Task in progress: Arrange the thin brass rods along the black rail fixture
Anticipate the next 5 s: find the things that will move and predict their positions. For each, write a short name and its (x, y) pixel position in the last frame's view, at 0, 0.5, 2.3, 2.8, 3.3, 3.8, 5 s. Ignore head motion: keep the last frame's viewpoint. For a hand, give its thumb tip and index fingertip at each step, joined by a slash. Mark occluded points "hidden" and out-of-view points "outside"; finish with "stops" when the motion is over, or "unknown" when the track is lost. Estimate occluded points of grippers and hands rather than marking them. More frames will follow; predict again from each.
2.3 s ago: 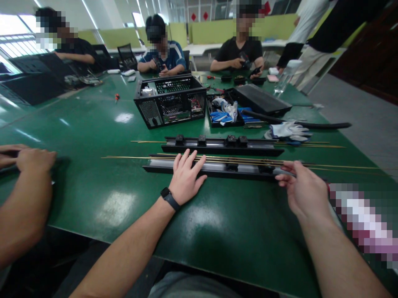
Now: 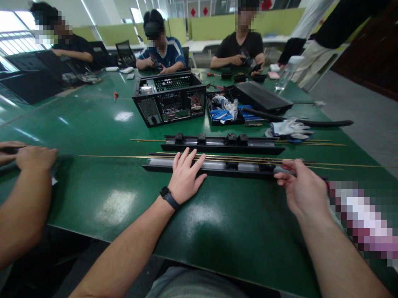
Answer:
thin brass rod: (213, 161) (208, 161) (200, 162) (199, 160) (198, 159) (196, 161) (202, 160)

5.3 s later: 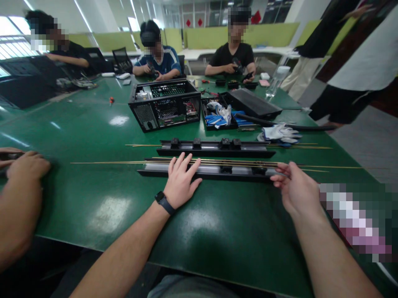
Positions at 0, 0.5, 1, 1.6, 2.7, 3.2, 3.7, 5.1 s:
thin brass rod: (200, 165) (202, 165) (206, 165) (212, 165) (219, 165) (226, 164) (226, 165) (231, 165)

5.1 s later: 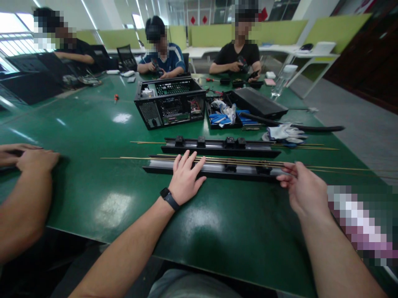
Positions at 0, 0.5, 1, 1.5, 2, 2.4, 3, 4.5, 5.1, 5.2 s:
right hand: (292, 157)/(284, 164) (289, 156)/(281, 164) (284, 156)/(277, 164) (283, 156)/(277, 164) (284, 156)/(277, 165) (283, 156)/(277, 165) (287, 155)/(281, 164) (285, 155)/(278, 165) (291, 156)/(285, 165) (288, 156)/(282, 165)

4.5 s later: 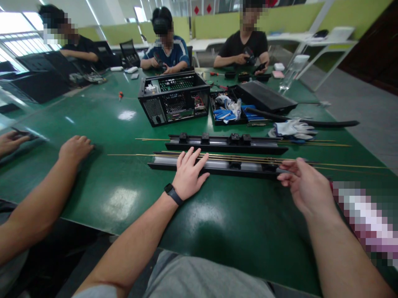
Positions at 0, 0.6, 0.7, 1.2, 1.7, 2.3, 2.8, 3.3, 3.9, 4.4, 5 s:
right hand: (292, 153)/(285, 163) (299, 154)/(292, 163) (296, 154)/(289, 163) (295, 154)/(288, 163) (297, 155)/(292, 163) (295, 154)/(287, 164) (295, 156)/(288, 164) (296, 155)/(290, 164) (296, 156)/(289, 164) (297, 157)/(291, 165) (302, 156)/(298, 164)

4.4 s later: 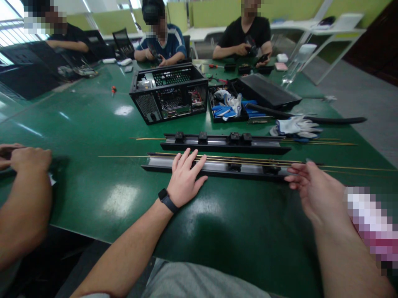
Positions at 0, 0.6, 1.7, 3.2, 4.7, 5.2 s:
right hand: (301, 159)/(294, 167) (307, 157)/(301, 166) (307, 158)/(302, 165) (289, 160)/(287, 166) (290, 159)/(286, 165) (294, 157)/(289, 165)

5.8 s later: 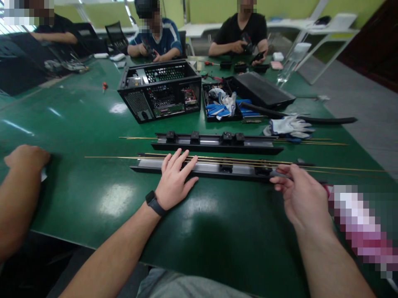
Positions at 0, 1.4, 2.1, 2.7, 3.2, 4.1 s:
thin brass rod: (259, 162) (263, 162) (267, 161) stops
right hand: (285, 161)/(282, 167) (291, 157)/(285, 168) (294, 156)/(286, 166) (291, 156)/(284, 165) (289, 157)/(282, 165) (288, 157)/(281, 164)

